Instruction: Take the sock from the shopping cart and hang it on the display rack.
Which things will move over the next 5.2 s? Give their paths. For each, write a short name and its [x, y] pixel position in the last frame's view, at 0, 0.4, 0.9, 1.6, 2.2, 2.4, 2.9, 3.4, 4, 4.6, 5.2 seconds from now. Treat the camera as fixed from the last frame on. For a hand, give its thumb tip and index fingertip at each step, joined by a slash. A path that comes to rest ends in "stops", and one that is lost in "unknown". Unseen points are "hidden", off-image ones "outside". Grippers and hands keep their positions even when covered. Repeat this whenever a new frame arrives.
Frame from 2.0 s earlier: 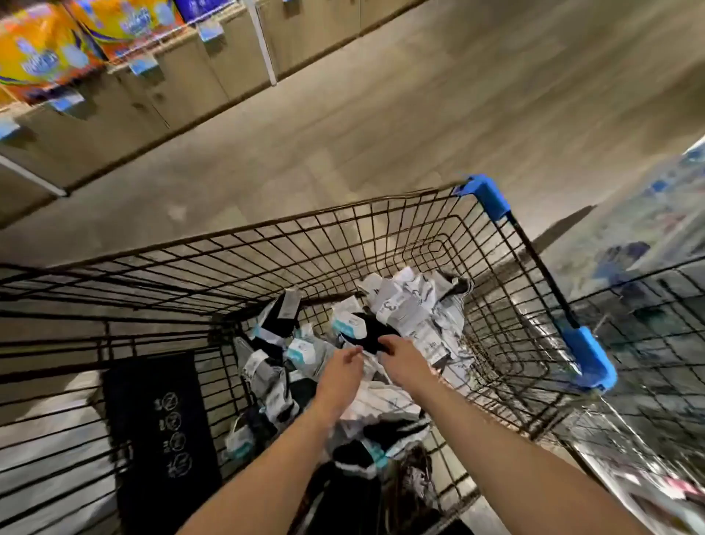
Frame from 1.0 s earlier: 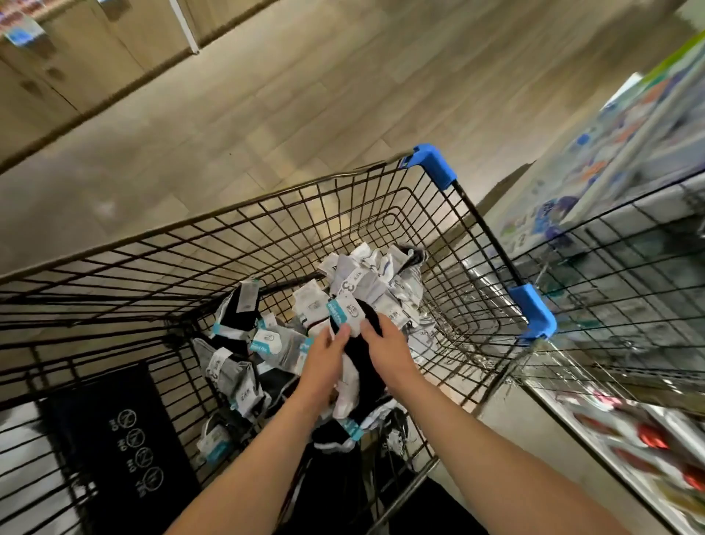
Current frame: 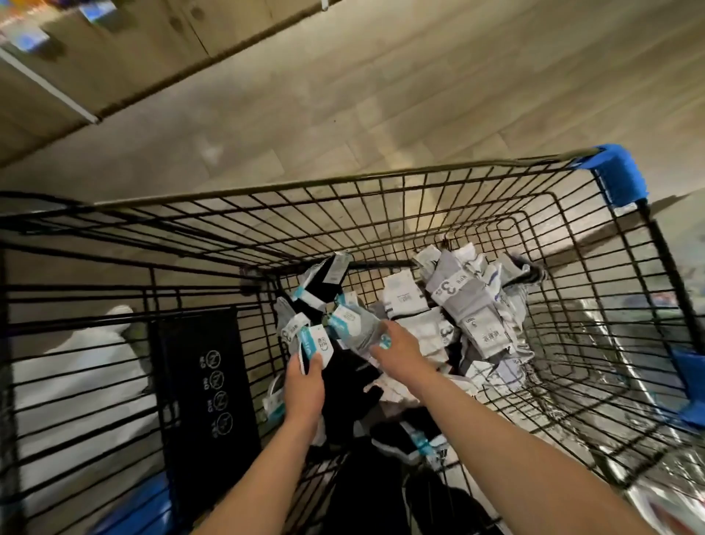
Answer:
black socks with teal tag: [339, 381] [348, 391] [356, 369] outside hidden hidden hidden hidden hidden hidden outside
gray socks with teal tag: [361, 329] [354, 341] [399, 329] hidden hidden hidden hidden hidden hidden hidden hidden
left hand: [315, 354]/[312, 350] [329, 365]/[327, 360] [341, 342]/[341, 336] outside unknown
right hand: [369, 348]/[378, 331] [342, 338]/[365, 340] [415, 337]/[403, 320] outside unknown

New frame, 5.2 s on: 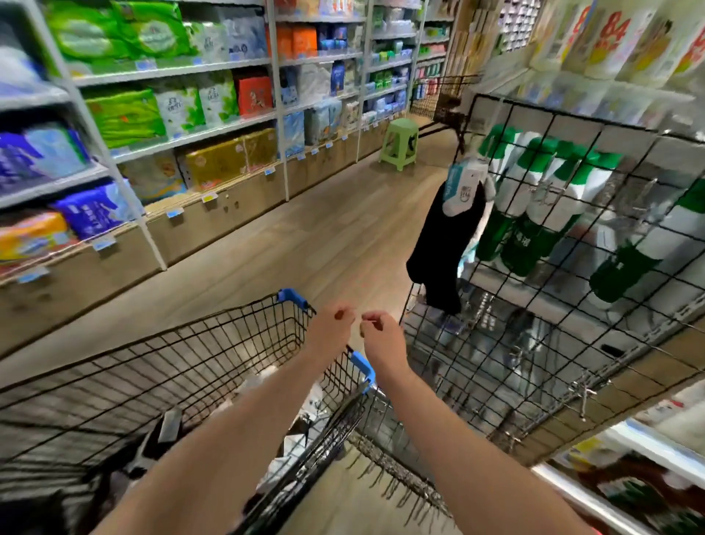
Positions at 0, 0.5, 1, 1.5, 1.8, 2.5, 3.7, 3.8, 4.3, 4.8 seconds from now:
gray sock three-pack: hidden [248, 383] [261, 395] [256, 401] [247, 401] [265, 410] [253, 373] [249, 370] [285, 353] [412, 331]
white striped sock three-pack: hidden hidden hidden [241, 377] [241, 377] [241, 377] [275, 354] [273, 352] [316, 374] [466, 362]
left hand: [353, 311]/[357, 318] [243, 425]/[249, 419] [257, 414]/[258, 411] [250, 421]/[253, 408] [234, 419]/[237, 405] [253, 406]/[251, 406] [239, 368]/[235, 366] [236, 365]/[233, 363] [274, 338]/[278, 340] [401, 313]/[403, 306]
right hand: [366, 320]/[360, 316] [262, 407]/[257, 405] [265, 405]/[278, 396] [270, 411]/[274, 401] [260, 409]/[257, 391] [274, 397]/[270, 406] [282, 354]/[278, 346] [279, 348]/[273, 337] [329, 332]/[338, 320] [506, 326]/[517, 312]

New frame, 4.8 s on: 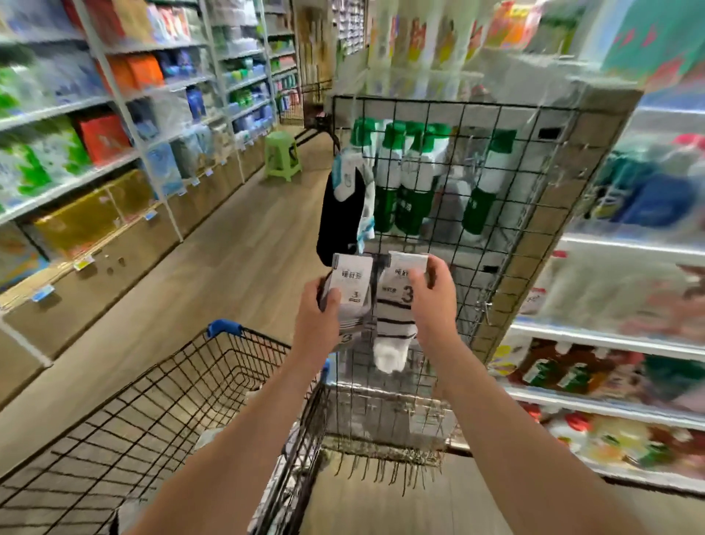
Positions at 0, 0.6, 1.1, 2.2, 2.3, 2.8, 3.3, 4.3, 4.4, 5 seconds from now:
gray sock three-pack: [348, 303] [383, 241] [389, 234] [402, 217] [402, 216] [402, 218] [400, 212] stops
white striped sock three-pack: [397, 309] [426, 227] [416, 224] [400, 262] [400, 262] hidden hidden hidden hidden hidden
dark sock three-pack: hidden hidden hidden hidden hidden hidden hidden [252, 444] [256, 446] [230, 420]
left hand: [335, 290]/[334, 285] [371, 213]/[364, 205] [380, 207]/[368, 199] [391, 187]/[380, 181] [390, 188]/[379, 183] [389, 205]/[380, 197] [298, 372]/[305, 373] [246, 467]/[247, 464] [249, 466]/[246, 469] [230, 442]/[221, 440]
right hand: [416, 270]/[420, 258] [439, 177]/[442, 164] [417, 176]/[416, 167] [417, 182]/[425, 171] [415, 186]/[423, 176] [418, 210]/[422, 205] [319, 356]/[312, 359] [254, 457]/[266, 446] [253, 471]/[272, 448] [243, 415]/[248, 405]

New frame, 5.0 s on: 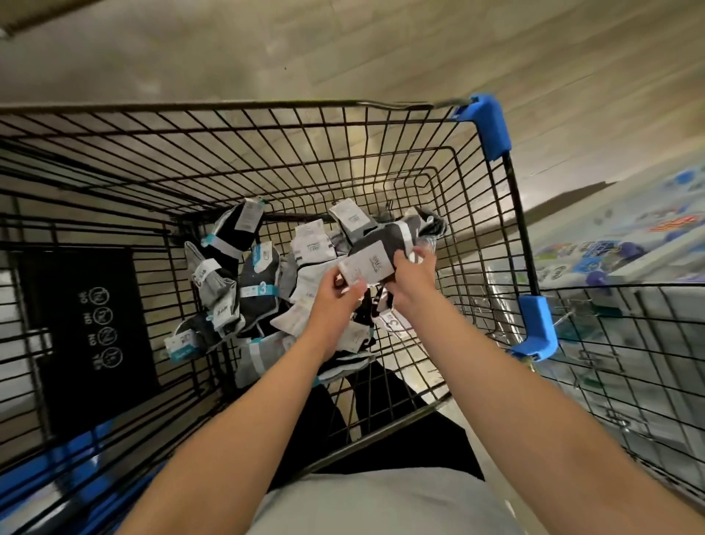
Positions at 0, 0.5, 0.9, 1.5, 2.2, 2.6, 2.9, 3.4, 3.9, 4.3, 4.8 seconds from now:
dark sock three-pack: [381, 252] [345, 289] [307, 311] [333, 320] [365, 279] [356, 239] [387, 256] [684, 426] outside hidden hidden
white sock pack with dark edge: [424, 226] [424, 226] [424, 226] [409, 250] [418, 233] [410, 256] [420, 324] outside hidden hidden hidden
left hand: [363, 281]/[356, 268] [325, 276]/[329, 274] [303, 289]/[290, 278] [336, 292]/[328, 280] [364, 262]/[355, 249] [355, 234]/[343, 218] [416, 257]/[391, 245] outside unknown
right hand: [396, 256]/[409, 249] [350, 290]/[354, 273] [384, 300]/[381, 288] [387, 293]/[400, 284] [403, 259]/[399, 250] [416, 218]/[422, 231] [449, 233]/[436, 244] outside unknown

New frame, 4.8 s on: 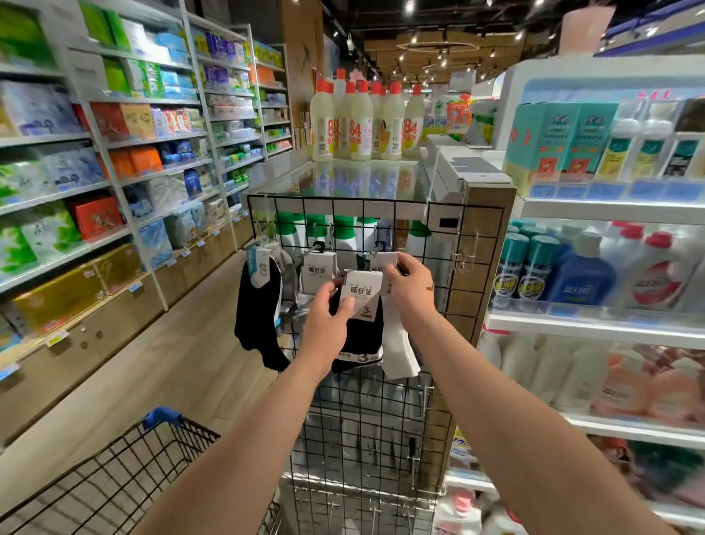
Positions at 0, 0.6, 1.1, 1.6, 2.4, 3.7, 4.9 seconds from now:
dark sock three-pack: [359, 320] [377, 319] [377, 307] [379, 308] [372, 315] stops
white sock pack with dark edge: [395, 318] [380, 363] stops
left hand: [351, 296]/[343, 279] [366, 293]/[355, 277] [367, 274]/[356, 263] [363, 292]/[354, 280] outside outside outside
right hand: [391, 264]/[386, 258] [397, 283]/[387, 281] [396, 269]/[399, 258] [392, 295]/[400, 293] outside outside outside

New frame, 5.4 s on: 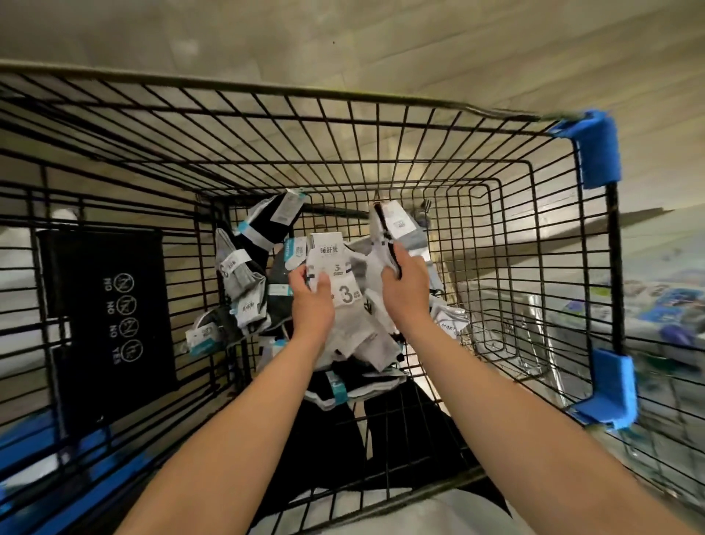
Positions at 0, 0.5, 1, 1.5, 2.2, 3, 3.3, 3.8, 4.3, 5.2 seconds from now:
white sock three-pack: [336, 287] [371, 256] [605, 413] outside hidden hidden hidden hidden hidden hidden
black and white sock three-pack: [386, 265] [414, 271] outside hidden hidden hidden hidden hidden hidden hidden
left hand: [321, 273]/[309, 267] [375, 242]/[366, 230] outside/[653, 395] unknown
right hand: [388, 266]/[389, 240] [407, 246]/[437, 221] outside unknown

